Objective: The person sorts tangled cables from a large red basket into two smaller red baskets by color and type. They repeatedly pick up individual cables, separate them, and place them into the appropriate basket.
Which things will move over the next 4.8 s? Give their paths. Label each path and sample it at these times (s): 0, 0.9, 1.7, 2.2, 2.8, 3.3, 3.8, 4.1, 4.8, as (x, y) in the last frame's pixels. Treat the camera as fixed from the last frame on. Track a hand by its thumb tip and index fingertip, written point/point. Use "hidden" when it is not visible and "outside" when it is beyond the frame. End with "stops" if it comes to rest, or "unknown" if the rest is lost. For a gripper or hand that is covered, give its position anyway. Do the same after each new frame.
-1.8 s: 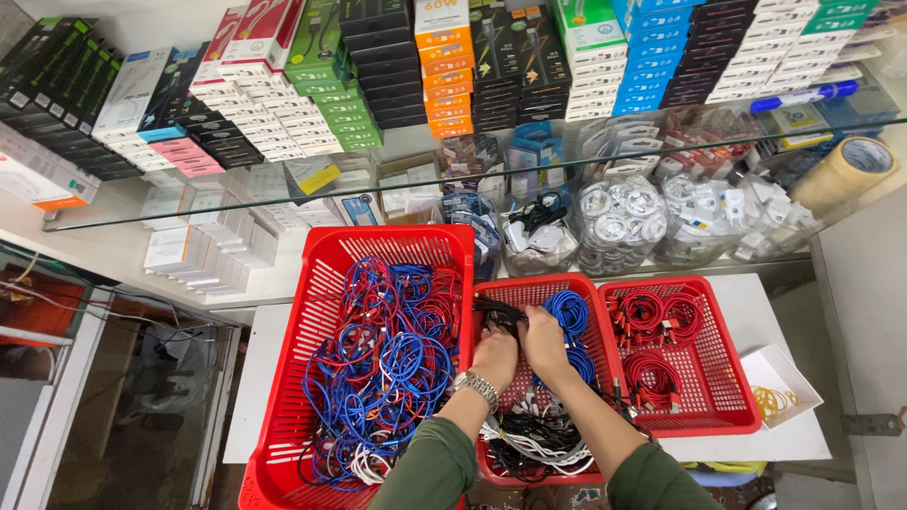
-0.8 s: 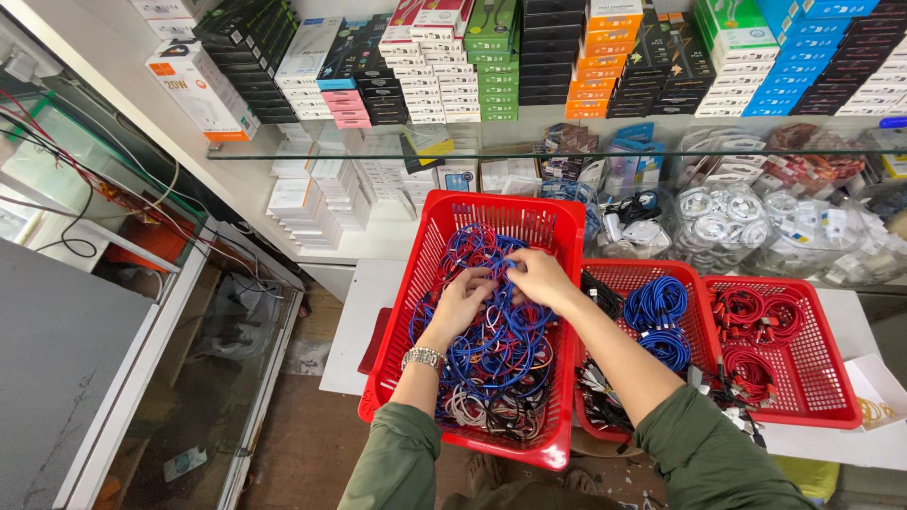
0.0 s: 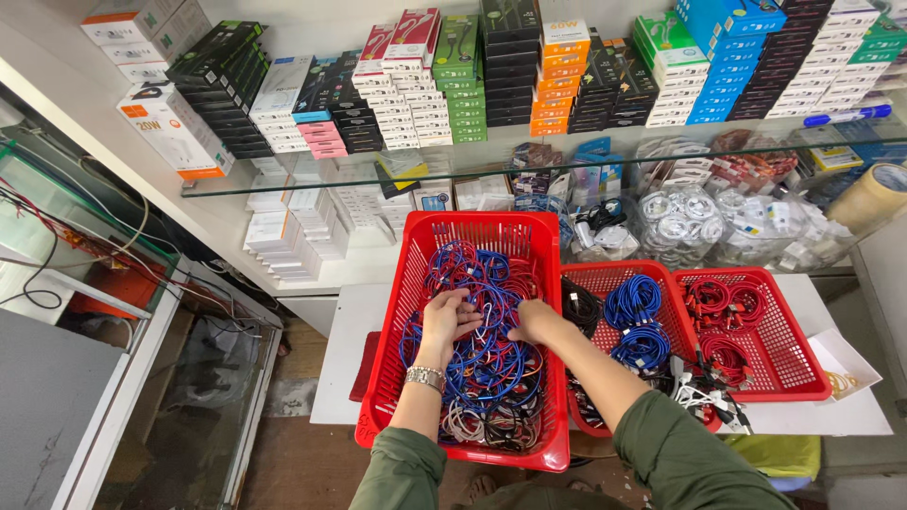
blue braided cable: (489, 309) (533, 260) (497, 272) (445, 272) (469, 208) (489, 238) (517, 287) (512, 249) (431, 245)
left hand: (455, 296)/(468, 291) (506, 283)/(520, 287) (483, 237)/(495, 251) (437, 264)/(443, 278) (363, 268)/(377, 268) (454, 234)/(468, 242) (465, 239)/(472, 250) (499, 247)/(503, 267) (346, 211)/(357, 202)
right hand: (516, 333)/(530, 316) (547, 251)/(538, 244) (506, 291)/(489, 265) (466, 278)/(471, 282) (557, 203)/(552, 210) (516, 276)/(514, 290) (593, 309)/(584, 265) (520, 244)/(511, 248) (493, 283)/(475, 284)

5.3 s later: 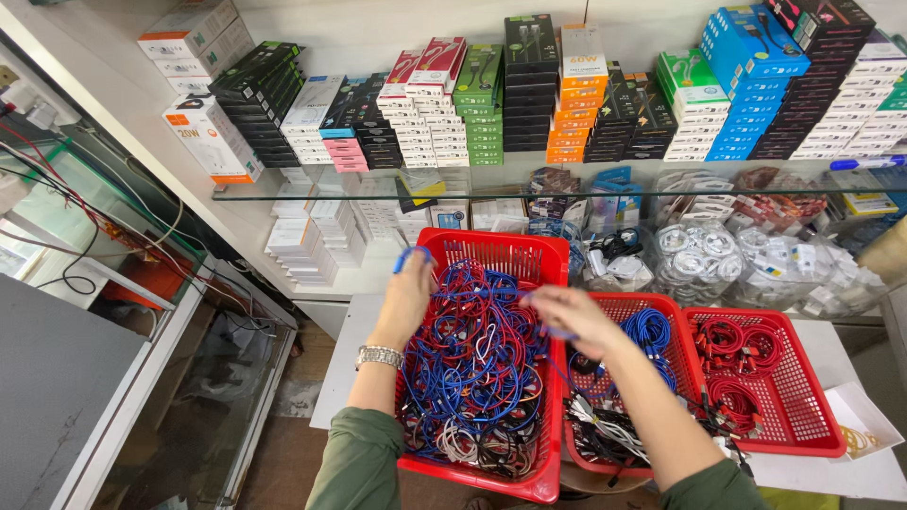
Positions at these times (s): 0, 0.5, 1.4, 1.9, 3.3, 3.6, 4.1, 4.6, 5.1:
blue braided cable: (468, 288) (527, 271) (512, 302) (466, 299) (479, 293) (494, 282) (466, 273) (460, 276) (492, 298)
left hand: (428, 266)/(430, 266) (485, 289)/(489, 308) (444, 350)/(437, 362) (448, 259)/(459, 259) (442, 308)/(430, 309) (452, 288)/(455, 307) (399, 256)/(400, 260) (474, 263)/(463, 258) (487, 310)/(469, 297)
right hand: (532, 303)/(524, 305) (601, 246)/(585, 245) (628, 257)/(636, 245) (473, 353)/(462, 363) (562, 302)/(564, 306) (583, 267)/(571, 272) (558, 303)/(552, 284) (512, 390)/(500, 370) (561, 304)/(550, 304)

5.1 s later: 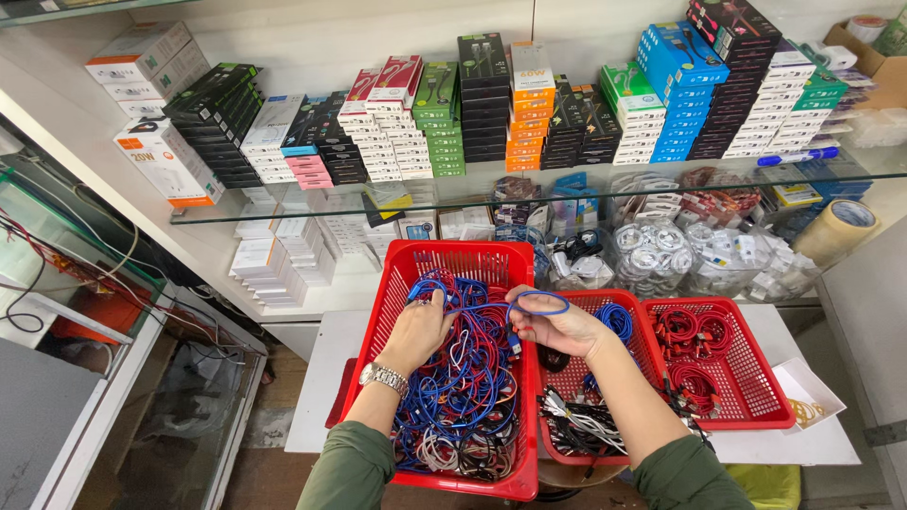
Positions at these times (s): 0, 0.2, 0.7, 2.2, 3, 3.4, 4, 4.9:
blue braided cable: (461, 300) (452, 302) (461, 287) (485, 288) (606, 306) (618, 336) (564, 371) (556, 372)
left hand: (457, 313)/(439, 302) (449, 319)/(433, 316) (433, 264)/(445, 284) (498, 284)/(505, 285) (604, 316)/(603, 295) (613, 343)/(604, 330) (550, 387)/(550, 385) (402, 317)/(409, 314)
right hand: (525, 300)/(515, 301) (550, 253)/(536, 265) (552, 265)/(560, 270) (507, 316)/(514, 303) (604, 303)/(607, 302) (628, 344)/(627, 333) (572, 363)/(571, 360) (430, 351)/(424, 336)

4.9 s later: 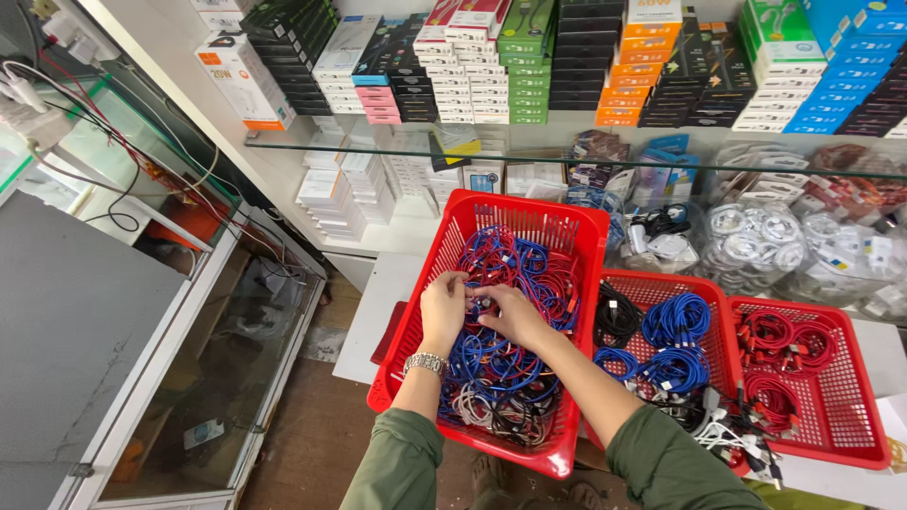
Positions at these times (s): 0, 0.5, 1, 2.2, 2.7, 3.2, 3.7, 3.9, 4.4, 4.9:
short white cable: (513, 306) (513, 306) (511, 306) (575, 229) (571, 239) (551, 280) (535, 271) (549, 284) (551, 281) (562, 301)
left hand: (459, 279)/(467, 276) (478, 303)/(473, 302) (477, 321)/(477, 319) (577, 250)/(568, 216) (522, 231)/(533, 245) (536, 278)/(544, 302) (545, 240)/(553, 247) (551, 267)/(559, 290) (542, 266)/(556, 269) (559, 287)/(563, 293)
right hand: (482, 318)/(478, 301) (491, 216)/(495, 223) (515, 301)/(523, 302) (617, 203)/(609, 217) (639, 237)/(646, 237) (593, 258)/(593, 258) (533, 323)/(523, 323) (576, 276)/(571, 271) (571, 270)/(559, 263) (573, 283)/(563, 277)

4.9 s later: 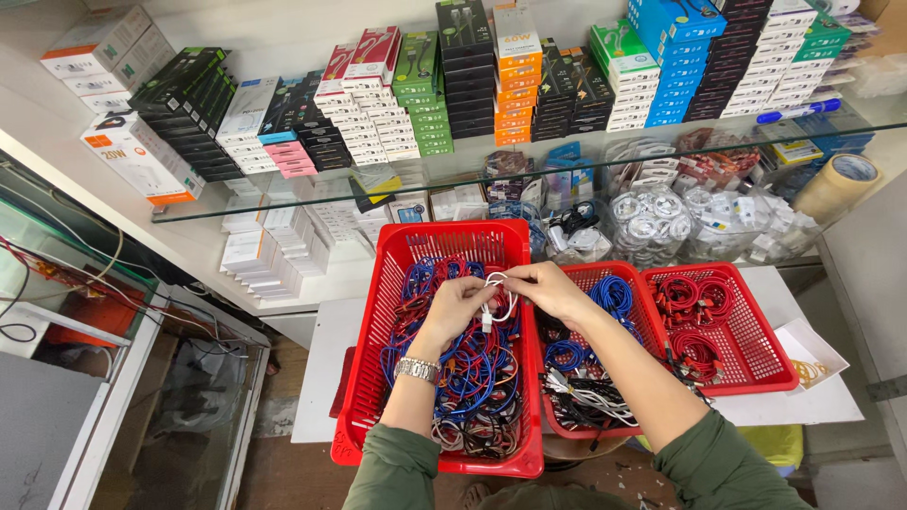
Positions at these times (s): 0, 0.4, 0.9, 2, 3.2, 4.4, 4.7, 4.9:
short white cable: (497, 299) (496, 293) (510, 290) (513, 277) (572, 300) (555, 302) stops
left hand: (492, 287)/(497, 292) (487, 285)/(492, 279) (498, 282)/(507, 274) (501, 278)/(507, 266) (568, 292)/(560, 277) (435, 323)/(423, 310) (394, 294)/(396, 295) (391, 279)/(395, 274)
right hand: (503, 280)/(494, 278) (528, 277)/(526, 268) (528, 287)/(515, 286) (525, 290)/(518, 282) (577, 289)/(577, 280) (445, 313)/(446, 315) (452, 276)/(451, 264) (455, 296)/(460, 291)

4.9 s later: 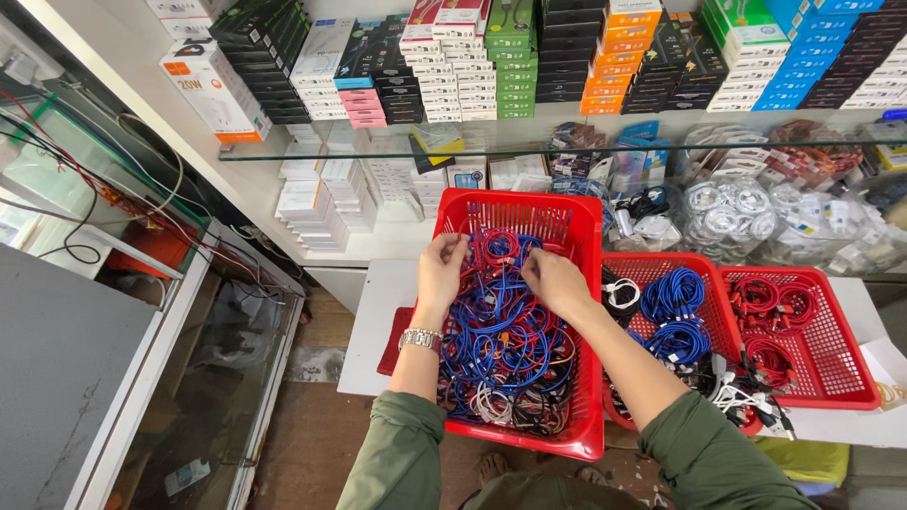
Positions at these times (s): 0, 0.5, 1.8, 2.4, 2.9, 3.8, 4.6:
orange cable: hidden hidden (527, 271) (543, 271) (521, 231) (565, 223) (523, 253)
left hand: (463, 243)/(466, 239) (494, 284)/(490, 288) (497, 273)/(489, 255) (498, 277)/(501, 263) (415, 276)/(419, 271) (522, 244)/(523, 239) (566, 261)/(562, 255)
right hand: (526, 269)/(530, 264) (522, 296)/(533, 289) (574, 225)/(565, 259) (538, 268)/(534, 267) (635, 228)/(630, 232) (620, 228)/(618, 227) (579, 261)/(577, 256)

